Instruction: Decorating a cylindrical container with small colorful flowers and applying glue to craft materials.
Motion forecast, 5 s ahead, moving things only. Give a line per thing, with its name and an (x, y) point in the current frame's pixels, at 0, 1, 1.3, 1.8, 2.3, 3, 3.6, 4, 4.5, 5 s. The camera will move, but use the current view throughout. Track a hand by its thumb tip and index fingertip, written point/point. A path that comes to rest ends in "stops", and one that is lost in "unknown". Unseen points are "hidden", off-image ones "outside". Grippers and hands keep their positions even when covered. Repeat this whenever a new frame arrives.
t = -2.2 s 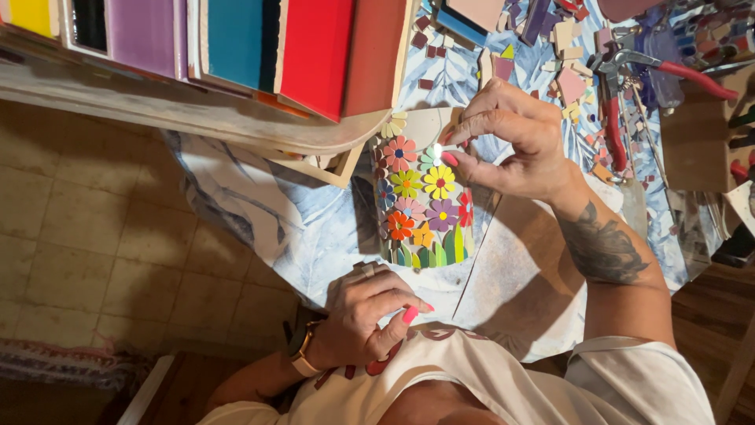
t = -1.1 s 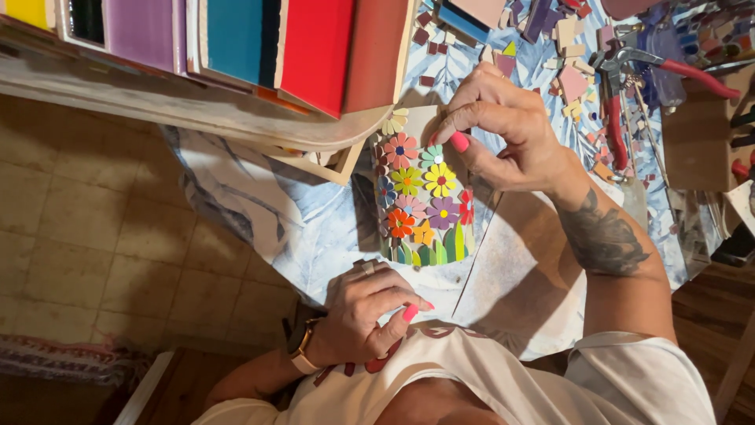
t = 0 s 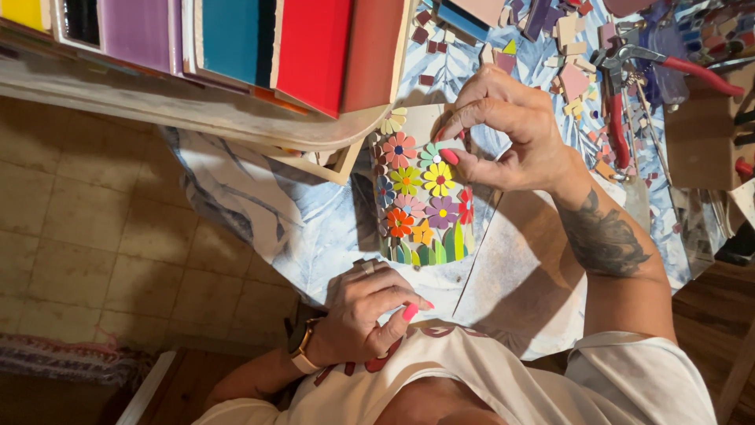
small mint-green petal tile: (441, 145) hidden hidden (467, 298) (510, 331) (526, 358) (528, 368) (533, 368) (517, 349) hidden
left hand: (410, 305)/(426, 307) (398, 319)/(367, 325) (389, 323)/(398, 319) (467, 337)/(471, 315) (514, 351)/(527, 341) (534, 375)/(541, 368) (528, 386)/(537, 376) (533, 383)/(540, 380) (516, 379)/(521, 374) (497, 382)/(506, 341)
right hand: (445, 147)/(441, 136) (510, 250)/(507, 256) (451, 282)/(452, 273) (469, 301)/(463, 303) (504, 323)/(496, 325) (524, 345)/(512, 360) (532, 354)/(515, 366) (537, 355)/(519, 370) (527, 348)/(516, 360) (508, 309)/(515, 312)

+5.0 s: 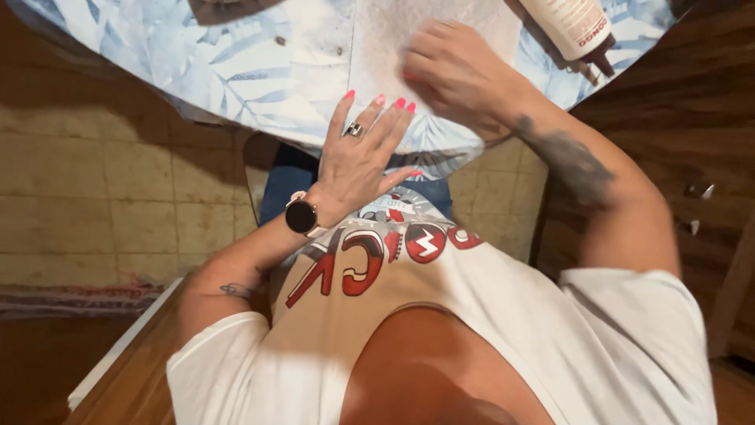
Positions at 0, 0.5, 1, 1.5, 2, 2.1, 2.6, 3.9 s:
left hand: (422, 169)/(410, 108) (420, 168)/(409, 111) (399, 161)/(368, 105) (396, 167)/(376, 103) (395, 170)/(378, 104) (394, 171)/(377, 104) (393, 171)/(378, 104) (390, 123)/(396, 105)
right hand: (408, 73)/(419, 76) (370, 67)/(388, 74) (363, 79)/(374, 78) (441, 99)/(452, 100) (389, 85)/(408, 91) (381, 75)/(401, 87) (346, 41)/(374, 51) (401, 92)/(397, 133)

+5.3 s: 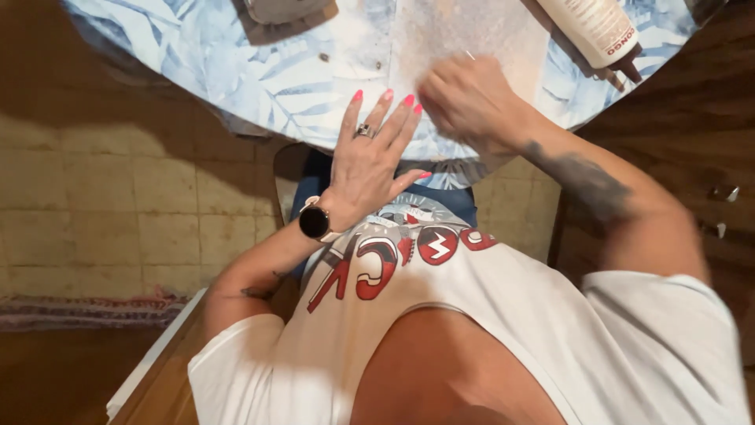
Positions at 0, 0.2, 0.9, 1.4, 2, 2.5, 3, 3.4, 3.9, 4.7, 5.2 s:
small mint-green petal tile: hidden hidden (434, 118) (434, 117) (435, 118) (435, 121) (438, 127) (440, 132) (438, 128) (435, 121) (436, 122)
left hand: (426, 172)/(416, 106) (429, 174)/(418, 104) (433, 131)/(441, 93) (430, 131)/(440, 104) (433, 130)/(439, 108) (433, 129)/(440, 111) (437, 135)/(443, 119) (437, 141)/(444, 127) (440, 139)/(452, 112) (432, 129)/(440, 116) (431, 130)/(439, 119)
right hand: (422, 88)/(436, 92) (421, 82)/(434, 87) (443, 113)/(439, 137) (442, 110)/(438, 138) (442, 109)/(438, 141) (445, 111)/(435, 144) (454, 118)/(434, 144) (457, 128)/(436, 145) (453, 117)/(443, 131) (442, 114)/(441, 143) (442, 111)/(438, 140)

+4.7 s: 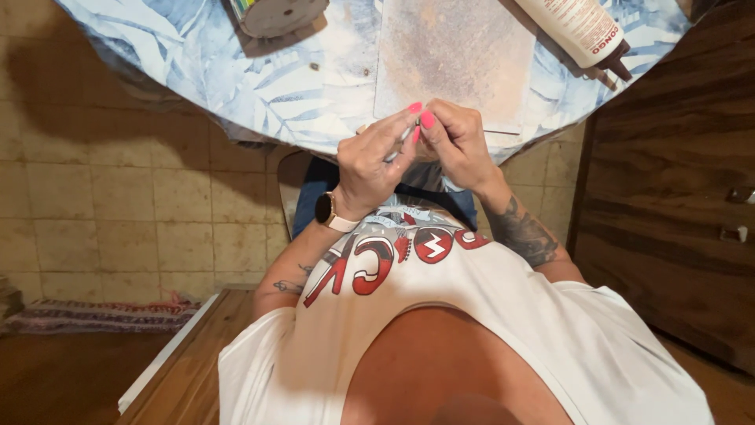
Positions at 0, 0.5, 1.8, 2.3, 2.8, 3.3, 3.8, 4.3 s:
small mint-green petal tile: (418, 122) (419, 123) hidden hidden hidden hidden (395, 86) (407, 86)
left hand: (414, 129)/(419, 116) (413, 130)/(419, 119) (422, 158)/(406, 123) (422, 172)/(408, 116) (420, 171)/(407, 117) (410, 124)/(398, 82) (396, 98)/(398, 73) (408, 117)/(401, 93)
right hand: (424, 115)/(427, 144) (426, 113)/(425, 141) (404, 80)/(421, 94) (408, 104)/(420, 104) (388, 79)/(399, 80) (436, 91)/(440, 79) (402, 89)/(408, 100) (413, 94)/(419, 101)

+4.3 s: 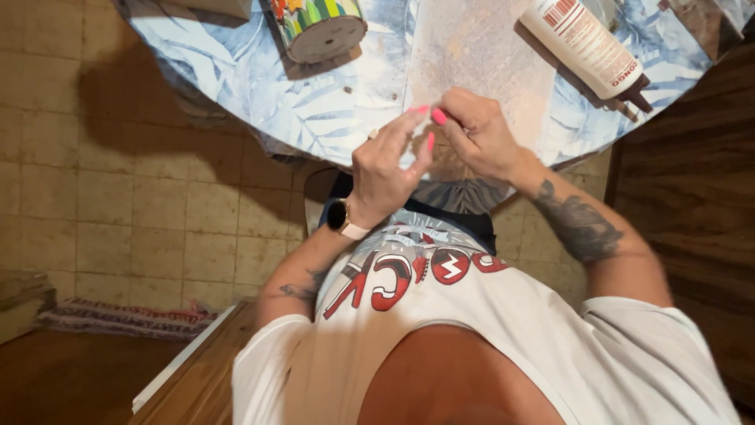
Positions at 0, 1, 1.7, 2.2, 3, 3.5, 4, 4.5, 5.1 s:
small mint-green petal tile: (432, 112) hidden (408, 101) (411, 106) (456, 149) (499, 102) (492, 102) (492, 112) (491, 127)
white Congo glue bottle with brown nozzle: (585, 45) (585, 45) (585, 45) (585, 45) (585, 45) (585, 45) (585, 45) (695, 26) (728, 65)
left hand: (432, 139)/(427, 117) (435, 199)/(429, 138) (402, 117)/(406, 82) (404, 117)/(413, 88) (456, 159)/(457, 140) (489, 113)/(486, 113) (489, 108)/(484, 103) (480, 109)/(470, 105) (487, 134)/(480, 123)
right hand: (438, 119)/(443, 126) (459, 149)/(470, 144) (417, 97)/(405, 119) (417, 99)/(410, 125) (466, 141)/(466, 131) (513, 104)/(501, 92) (540, 76)/(568, 31) (636, 64)/(691, 10) (646, 123)/(693, 40)

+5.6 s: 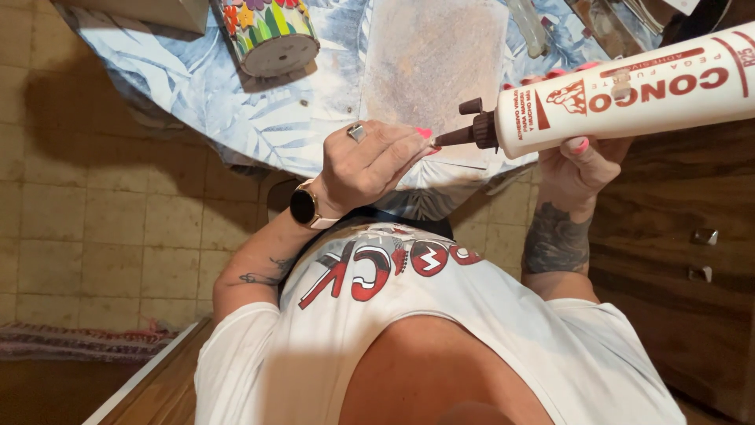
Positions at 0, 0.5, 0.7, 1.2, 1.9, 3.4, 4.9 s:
small mint-green petal tile: (431, 142) (434, 144) (429, 146) (398, 104) (419, 100) (437, 96) outside
white Congo glue bottle with brown nozzle: (628, 96) (630, 100) (627, 61) (525, 39) (539, 46) (539, 46) hidden
left hand: (431, 147)/(424, 141) (434, 153)/(427, 142) (432, 154)/(422, 143) (390, 105)/(402, 107) (409, 95)/(418, 100) (423, 106)/(432, 107) (264, 75)/(264, 50)
right hand: (576, 138)/(617, 68) (576, 141)/(624, 70) (538, 97)/(603, 51) (485, 75)/(499, 57) (422, 109)/(427, 96) (437, 98)/(437, 93) outside

